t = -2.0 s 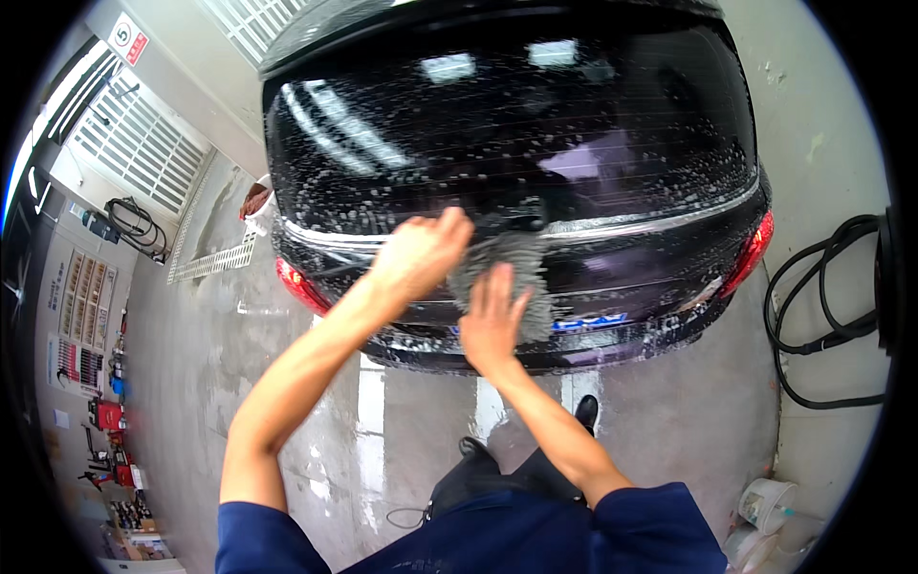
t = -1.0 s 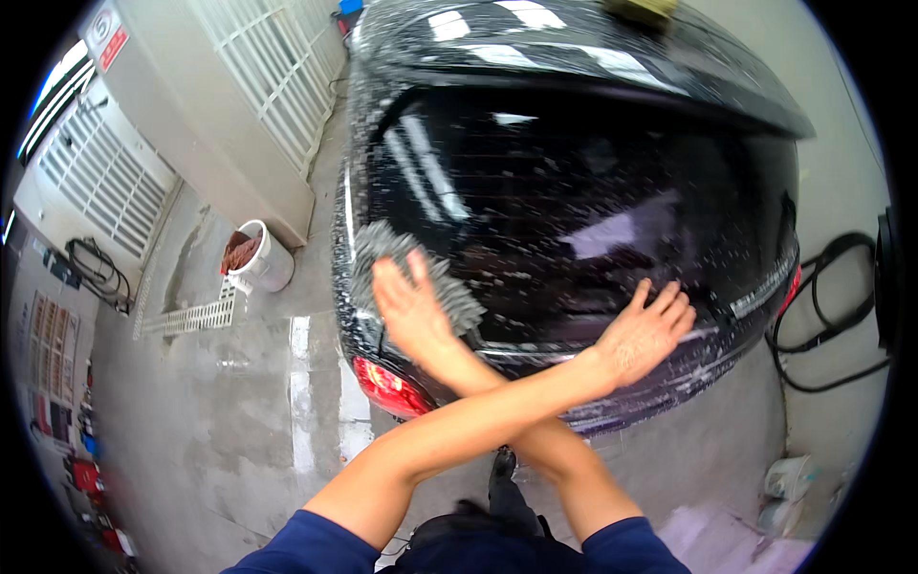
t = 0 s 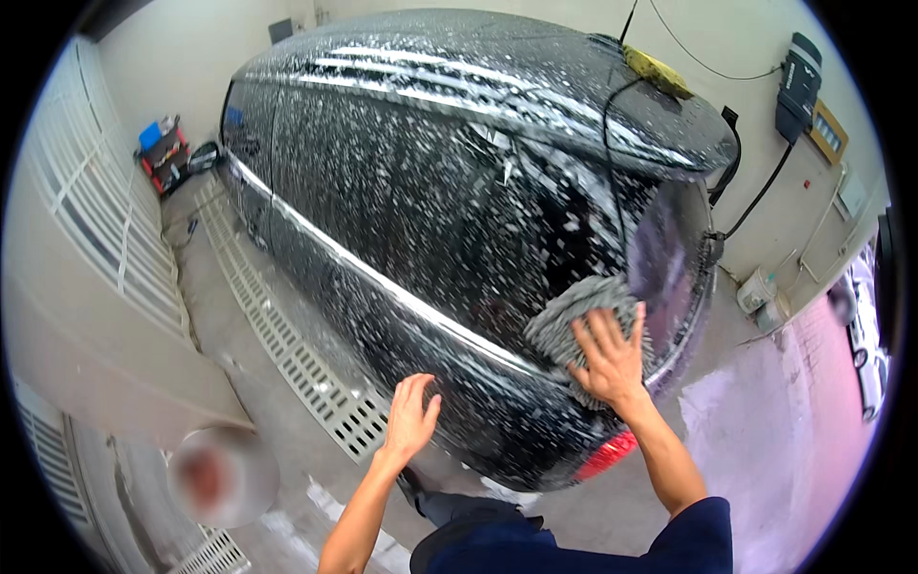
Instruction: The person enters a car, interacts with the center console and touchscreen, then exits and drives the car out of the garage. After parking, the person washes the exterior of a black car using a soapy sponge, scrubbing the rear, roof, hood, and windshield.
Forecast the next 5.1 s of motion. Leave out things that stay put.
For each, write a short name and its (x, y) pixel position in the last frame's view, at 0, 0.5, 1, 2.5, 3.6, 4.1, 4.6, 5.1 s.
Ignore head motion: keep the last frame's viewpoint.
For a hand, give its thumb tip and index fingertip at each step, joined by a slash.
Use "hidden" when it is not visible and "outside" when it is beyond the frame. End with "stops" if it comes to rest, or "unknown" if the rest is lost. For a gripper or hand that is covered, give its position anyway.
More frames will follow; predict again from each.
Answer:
gray shaggy wash mitt: (588, 330) (395, 154) (309, 179) (441, 47) (661, 89) (547, 34) (300, 34) (570, 91)
left hand: (435, 397)/(428, 377) (301, 292)/(297, 281) (283, 218)/(276, 203) (279, 89)/(278, 71) (310, 73)/(319, 57) (326, 76)/(335, 61) (328, 95)/(338, 69) (267, 82)/(271, 57)
right hand: (575, 358)/(583, 317) (368, 151)/(397, 120) (303, 199)/(296, 172) (410, 34)/(462, 24) (653, 73)/(686, 93) (527, 15)/(544, 29) (303, 40)/(312, 33) (556, 62)/(585, 80)

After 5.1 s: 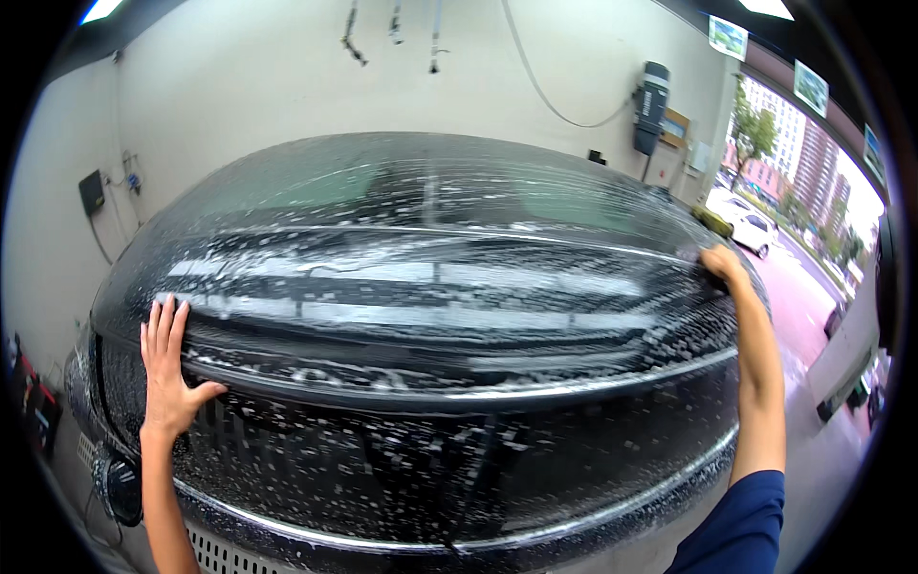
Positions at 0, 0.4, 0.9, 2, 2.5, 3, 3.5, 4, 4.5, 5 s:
gray shaggy wash mitt: (713, 273) (393, 164) (188, 208) (310, 340) (425, 485) (345, 529) (177, 469) (101, 375) (63, 364) (79, 333)
left hand: (220, 396)/(167, 308) (208, 414)/(166, 328) (171, 396)/(136, 321) (155, 408)/(109, 365) (166, 406)/(118, 359) (111, 400)/(81, 365) (92, 441)/(86, 400) unknown
right hand: (686, 244)/(693, 249) (380, 140)/(396, 142) (195, 201)/(220, 199) (371, 352)/(328, 257) (387, 469)/(428, 427) (324, 541)/(313, 523) (179, 496)/(155, 473) (118, 404)/(92, 369) (70, 369)/(67, 347) (83, 340)/(80, 318)

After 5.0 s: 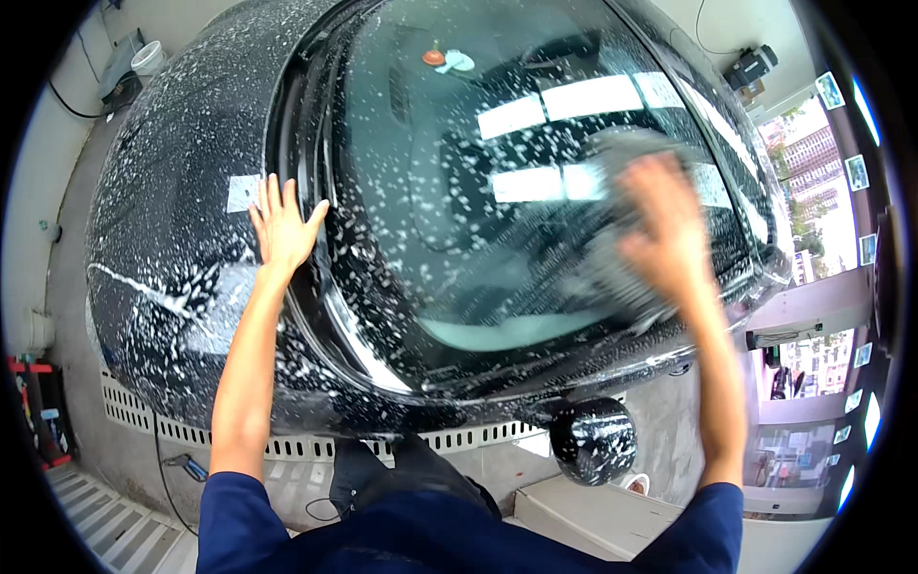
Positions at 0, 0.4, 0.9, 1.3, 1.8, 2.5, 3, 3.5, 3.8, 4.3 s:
gray shaggy wash mitt: (638, 222) (422, 238) (673, 69) (393, 92) (508, 318) (455, 404) (499, 437) (608, 433) (564, 414) (600, 472)
left hand: (327, 205)/(291, 184) (354, 177)/(339, 168) (338, 187)/(321, 187) (339, 179)/(323, 176) (348, 174)/(332, 177) (386, 239)/(389, 209) (630, 323)/(647, 259) (620, 322)/(640, 270) (619, 321)/(642, 274) (574, 296)/(596, 256)
right hand: (627, 231)/(628, 189) (415, 260)/(394, 213) (624, 26)/(642, 22) (379, 97)/(372, 85) (525, 350)/(499, 323) (454, 401)/(479, 406) (533, 442)/(542, 420) (608, 415)/(621, 416) (534, 410)/(556, 395) (582, 492)/(603, 480)

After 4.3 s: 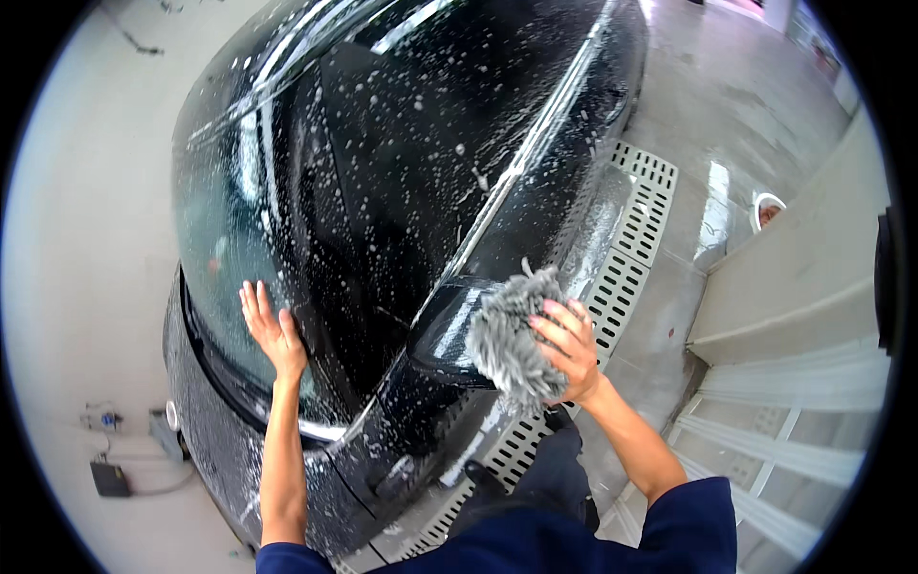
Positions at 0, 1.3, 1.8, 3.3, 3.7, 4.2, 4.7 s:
gray shaggy wash mitt: (516, 339) (386, 439) (295, 539) (252, 399) (209, 469) (186, 424) (287, 457)
left hand: (284, 308)/(258, 283) outside outside (240, 500)/(228, 490) (242, 502)/(230, 491) (233, 504)/(228, 495) (231, 503)/(225, 495)
right hand: (526, 374)/(532, 341) (377, 457)/(378, 424) (307, 550)/(283, 540) (242, 394)/(239, 374) (214, 476)/(204, 462) (188, 424)/(187, 417) (287, 460)/(280, 444)

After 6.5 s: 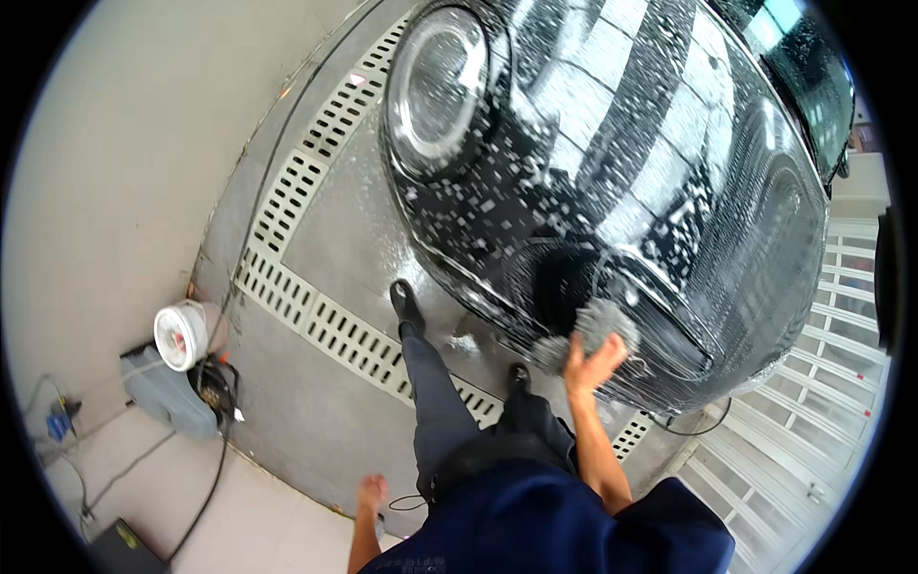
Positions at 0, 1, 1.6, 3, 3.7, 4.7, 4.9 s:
gray shaggy wash mitt: (591, 336) (565, 84) (624, 38) (573, 171) (514, 28) (612, 126) (621, 20)
left hand: (373, 480)/(377, 483) (357, 210)/(357, 194) (533, 75)/(541, 42) (220, 199)/(220, 203) (285, 13)/(286, 17) outside outside
right hand: (577, 339)/(607, 334) (545, 77)/(578, 54) (603, 31)/(615, 13) (568, 152)/(601, 180) (503, 17)/(539, 23) (646, 119)/(635, 159) (622, 15)/(643, 34)

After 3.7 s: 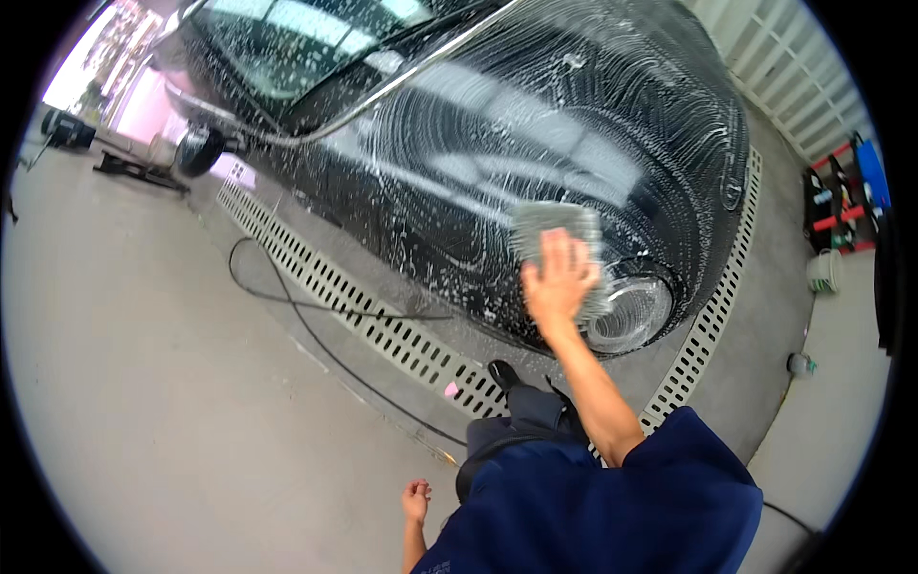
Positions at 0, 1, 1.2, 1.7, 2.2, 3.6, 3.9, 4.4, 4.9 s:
gray shaggy wash mitt: (559, 258) (634, 179) (484, 135) (288, 139) (196, 2) (295, 94) (390, 70) outside outside
long black windshield wiper: (366, 57) (366, 57) (366, 57) (366, 57) hidden (375, 128) (388, 115) (380, 93) (373, 78)
left hand: (426, 486)/(428, 484) (281, 369)/(286, 374) (258, 389)/(265, 393) (249, 269)/(252, 273) (233, 255)/(236, 257) (273, 113)/(296, 116) (392, 81)/(424, 71) outside outside
right hand: (532, 267)/(551, 233) (624, 146)/(663, 168) (468, 131)/(497, 114) (266, 148)/(261, 143) (179, 6)/(180, 2) (362, 78)/(371, 76) (377, 65)/(386, 65) (341, 82)/(356, 89) (480, 6)/(491, 1)

